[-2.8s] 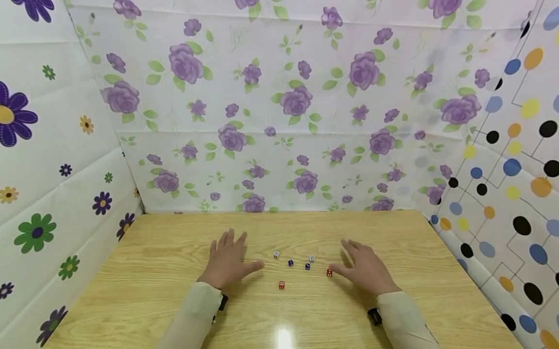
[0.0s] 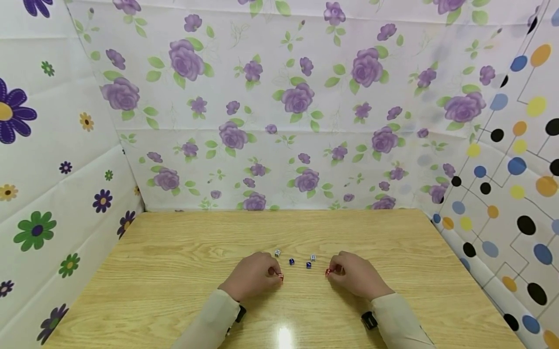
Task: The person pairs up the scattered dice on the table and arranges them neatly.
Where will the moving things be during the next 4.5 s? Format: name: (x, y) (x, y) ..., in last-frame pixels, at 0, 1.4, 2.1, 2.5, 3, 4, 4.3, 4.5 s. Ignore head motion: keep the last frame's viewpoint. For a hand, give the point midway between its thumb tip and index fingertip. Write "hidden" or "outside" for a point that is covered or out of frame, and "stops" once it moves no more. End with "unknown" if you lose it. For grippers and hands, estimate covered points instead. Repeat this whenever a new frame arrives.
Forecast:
red die: (281, 276) (279, 274) (278, 274) (279, 278) (280, 282) (282, 287) stops
red die: (328, 272) (328, 271) (328, 273) (326, 274) (324, 278) (322, 284) (321, 287) (320, 289)
left hand: (278, 276) (277, 274) (275, 274) (276, 277) (276, 282) (278, 286) stops
right hand: (325, 272) (326, 271) (324, 273) (324, 274) (322, 278) (320, 284) stops

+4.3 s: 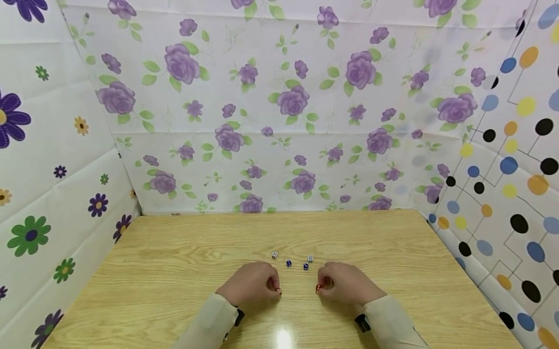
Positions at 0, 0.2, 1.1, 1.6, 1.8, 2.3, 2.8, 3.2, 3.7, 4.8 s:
red die: (279, 291) (280, 292) (280, 297) (282, 300) (282, 300) (281, 300) (283, 302) (285, 304) (288, 307) (292, 309)
red die: (318, 288) (317, 290) (315, 298) (315, 300) (314, 302) (314, 302) (312, 304) (309, 306) (305, 309) (302, 311)
left hand: (276, 290) (275, 292) (276, 296) (277, 299) (278, 299) (276, 299) (278, 300) (280, 302) (283, 304) (285, 307)
right hand: (316, 287) (315, 289) (314, 296) (313, 298) (313, 299) (313, 299) (311, 300) (309, 303) (304, 306) (302, 308)

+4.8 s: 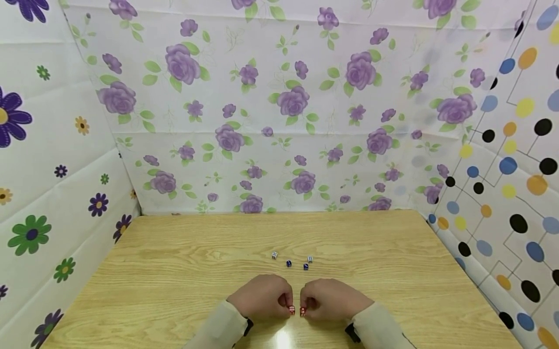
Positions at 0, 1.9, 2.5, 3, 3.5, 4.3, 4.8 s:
left hand: (286, 307) (278, 272) (281, 261) (286, 262) (288, 266) (284, 265) (283, 272)
right hand: (302, 308) (312, 276) (305, 264) unknown

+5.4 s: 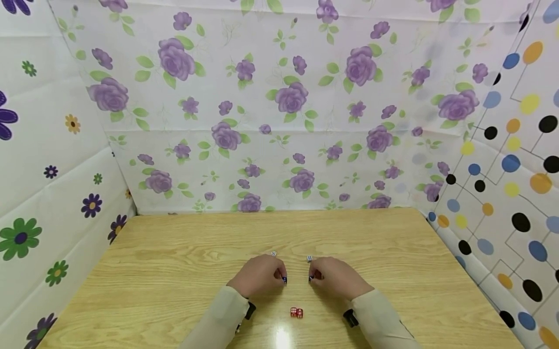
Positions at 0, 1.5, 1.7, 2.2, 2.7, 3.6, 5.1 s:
blue die: (285, 280) (286, 283) (288, 284) (292, 284) (294, 283) hidden (297, 283)

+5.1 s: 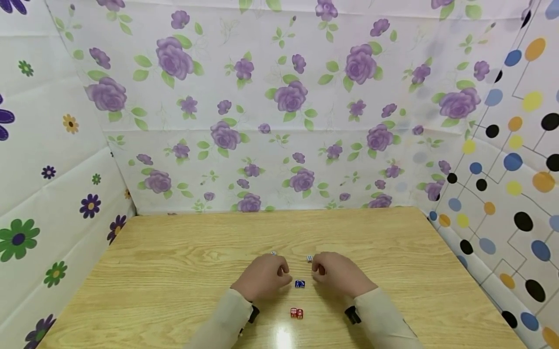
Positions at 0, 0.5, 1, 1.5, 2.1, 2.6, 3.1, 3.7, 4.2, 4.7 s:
left hand: (286, 273) (274, 257) (269, 254) (269, 253) (268, 252) (269, 251) (270, 252) (271, 256) (272, 263) (271, 262)
right hand: (310, 271) (314, 263) (315, 260) (316, 258) (316, 257) (316, 256) (313, 257) (307, 259) (307, 263) (308, 264)

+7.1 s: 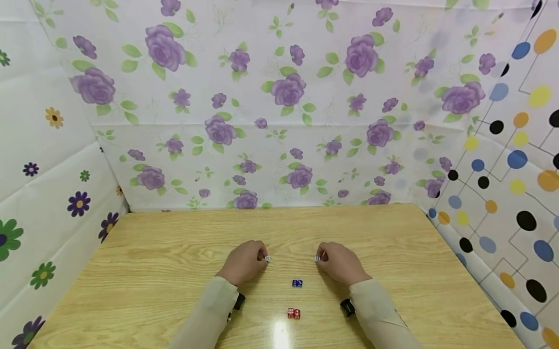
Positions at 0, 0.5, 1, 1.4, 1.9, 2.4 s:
white die: (267, 259) (270, 260) (271, 259) (282, 258) (292, 258) (297, 258)
white die: (318, 258) (315, 260) (312, 261) (309, 258) (303, 259) (302, 259)
left hand: (264, 258) (264, 259) (268, 259) (277, 258) (287, 258) (291, 259)
right hand: (313, 259) (312, 259) (309, 261) (305, 259) (301, 259) (299, 259)

